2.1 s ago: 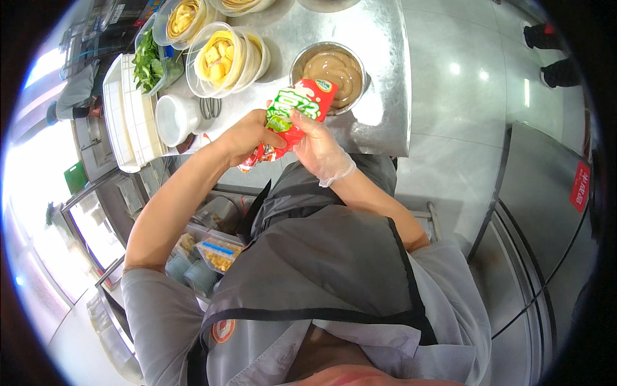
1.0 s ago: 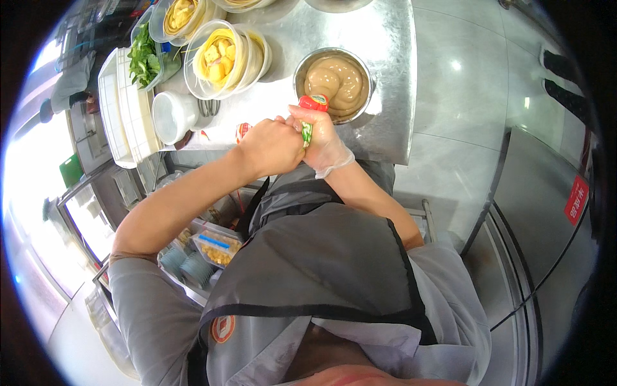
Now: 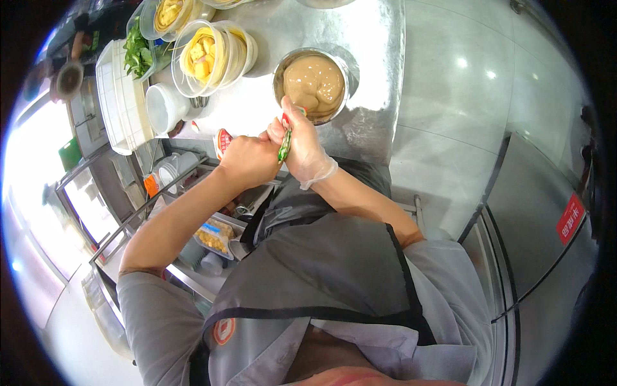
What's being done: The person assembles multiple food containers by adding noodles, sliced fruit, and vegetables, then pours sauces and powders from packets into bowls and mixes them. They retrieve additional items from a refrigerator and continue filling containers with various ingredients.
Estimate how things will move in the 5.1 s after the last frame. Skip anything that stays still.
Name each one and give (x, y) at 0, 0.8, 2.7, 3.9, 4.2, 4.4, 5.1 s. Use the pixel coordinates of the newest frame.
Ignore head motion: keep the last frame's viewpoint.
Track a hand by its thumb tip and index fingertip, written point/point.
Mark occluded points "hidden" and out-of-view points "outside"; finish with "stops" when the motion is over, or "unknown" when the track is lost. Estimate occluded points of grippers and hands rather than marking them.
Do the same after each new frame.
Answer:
red sauce pouch: (282, 145) (292, 163) (308, 80) hidden hidden hidden hidden
steel bowl of brown paste: (311, 85) (311, 85) hidden (324, 78) (398, 78) (480, 30) hidden
left hand: (272, 155)/(267, 150) (286, 172)/(279, 165) (309, 89)/(307, 89) (288, 95)/(296, 105) (357, 91)/(367, 103) (452, 33)/(461, 44) unknown
right hand: (283, 100)/(288, 127) (296, 123)/(297, 146) (333, 78)/(333, 73) (353, 63)/(355, 71) (434, 51)/(434, 67) (506, 10)/(505, 21) unknown

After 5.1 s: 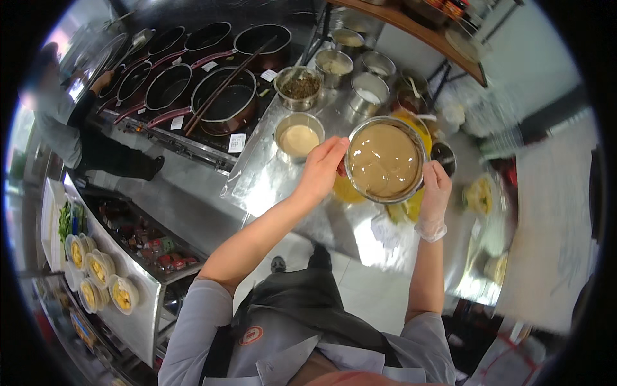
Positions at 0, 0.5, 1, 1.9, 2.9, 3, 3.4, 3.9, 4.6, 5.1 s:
steel bowl of brown paste: (385, 159) (349, 126) (352, 119) hidden hidden hidden hidden hidden hidden hidden
steel bowl of pickled greens: (299, 88) (299, 88) (298, 88) (125, 341) (124, 346) stops
green packet of pickled vegetables: hidden hidden hidden hidden (188, 379) (192, 383) outside (128, 367) (120, 357) (112, 355)
left hand: (340, 141)/(346, 160) (345, 115)/(329, 124) (288, 211)/(281, 210) (206, 376)/(209, 373) (190, 379)/(194, 381) (192, 384)/(196, 385) outside (128, 368)/(128, 363) (123, 364)/(121, 359) (103, 354)/(102, 352)
right hand: (423, 168)/(417, 174) (374, 120)/(375, 128) (313, 92)/(312, 98) (110, 325)/(108, 320) (196, 335)/(200, 333) (205, 342)/(209, 342) (179, 385)/(179, 381) (133, 376)/(134, 367) (114, 350)/(116, 345) (112, 349)/(113, 345)

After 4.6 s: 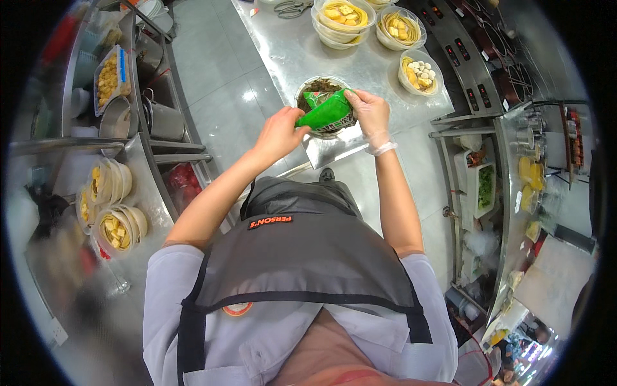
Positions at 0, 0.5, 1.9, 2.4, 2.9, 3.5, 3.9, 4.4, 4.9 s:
green packet of pickled vegetables: (326, 112) (330, 95) (274, 93) (259, 102) (262, 106) (289, 97) (306, 92) (277, 86) (247, 112)
round metal measuring spoon: hidden hidden hidden (333, 82) (334, 86) (364, 96) (368, 90) (356, 108) (352, 106)
left hand: (311, 127)/(303, 116) (316, 74)/(313, 70) (263, 99)/(261, 89) (250, 107)/(253, 96) (249, 115)/(256, 103) unknown
right hand: (348, 95)/(350, 93) (371, 91)/(373, 88) (341, 99)/(340, 101) (342, 76)/(335, 76) (343, 82)/(335, 82) (372, 91)/(365, 90) (375, 92)/(367, 88) (369, 105)/(363, 103) (356, 115)/(372, 103)

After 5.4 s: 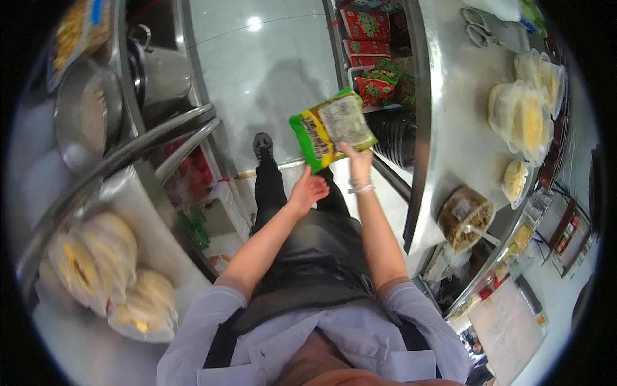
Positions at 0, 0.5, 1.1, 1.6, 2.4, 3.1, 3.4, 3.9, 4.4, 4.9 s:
steel bowl of pickled greens: (466, 219) (466, 219) (466, 219) (466, 219) (510, 255) (547, 205) (540, 198) (546, 215) stops
green packet of pickled vegetables: (334, 129) (388, 91) (386, 92) hidden hidden hidden hidden hidden hidden hidden
round metal measuring spoon: (481, 237) (481, 237) (481, 237) (481, 237) (514, 258) (549, 208) (541, 201) (547, 216) stops
left hand: (307, 167)/(319, 177) (285, 158)/(293, 159) (290, 153)/(298, 155) (425, 185)/(423, 184) (509, 241)/(506, 243) (551, 199)/(549, 197) (542, 193)/(540, 191) (549, 239)/(547, 240) (486, 268)/(478, 275) (462, 240)/(456, 245)
right hand: (342, 144)/(346, 136) (399, 100)/(402, 100) (377, 107)/(381, 108) (456, 254)/(450, 246) (509, 261)/(504, 258) (510, 267)/(510, 264) (503, 268)/(503, 266) (507, 266)/(506, 265) (502, 261)/(498, 260) (484, 257)/(479, 258)

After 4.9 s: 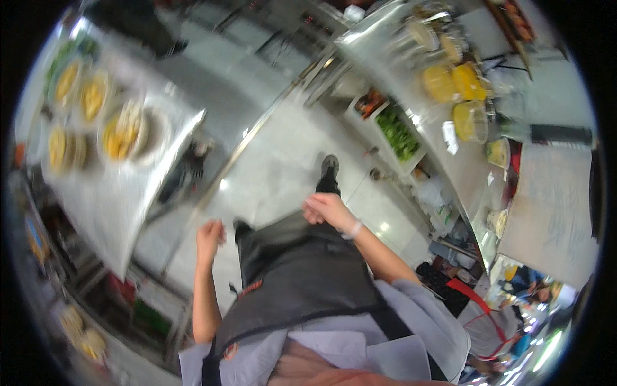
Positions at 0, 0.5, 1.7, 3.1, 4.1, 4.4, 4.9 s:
steel bowl of pale seasoning: (432, 11) (432, 11) (432, 11) (432, 11) (468, 37) (338, 80) (131, 199)
metal seasoning spoon: hidden hidden hidden hidden (467, 60) (360, 107) (156, 206)
left hand: (219, 222)/(222, 232) (306, 154)/(306, 163) (272, 226)/(268, 233) (191, 145)/(160, 153) (164, 123)/(137, 126) (164, 130)/(147, 118) (108, 226)/(114, 216)
right hand: (307, 201)/(304, 210) (459, 20)/(456, 22) (470, 48)/(474, 62) (435, 21)/(433, 21) (481, 50)/(478, 47) (357, 71)/(348, 66) (133, 192)/(138, 187)

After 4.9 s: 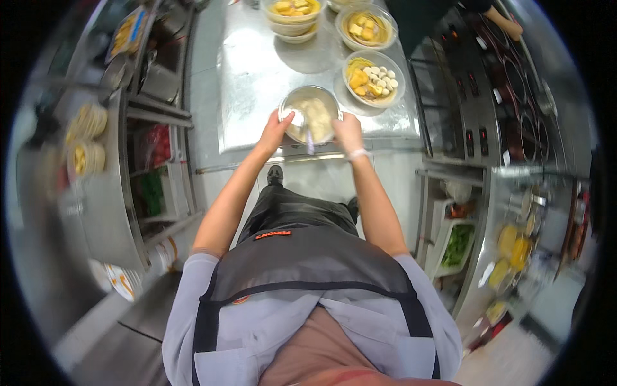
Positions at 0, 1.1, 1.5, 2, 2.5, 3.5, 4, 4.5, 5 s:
steel bowl of pale seasoning: (310, 115) (283, 103) (282, 103) (281, 104) (281, 104) (268, 74) (273, 72) (273, 72) hidden
metal seasoning spoon: (309, 138) (283, 110) (283, 116) (283, 119) (283, 119) (268, 91) hidden hidden hidden
plastic bowl of noodles with white eggs: (373, 80) (373, 80) (373, 80) (373, 80) (373, 80) (345, 88) (338, 82) (301, 89) (301, 89)
left hand: (289, 112)/(290, 110) (265, 94)/(268, 100) (264, 95)/(267, 97) (245, 94)/(253, 94) (237, 96)/(247, 96) (251, 90)/(261, 99) (323, 104)/(327, 110) (225, 244)/(229, 244) (209, 310)/(211, 308)
right hand: (333, 118)/(334, 118) (264, 125)/(264, 122) (293, 120)/(294, 119) (373, 127)/(372, 128) (377, 125)/(375, 126) (368, 112)/(364, 114) (350, 91)/(338, 81) (215, 189)/(208, 186) (181, 329)/(178, 330)

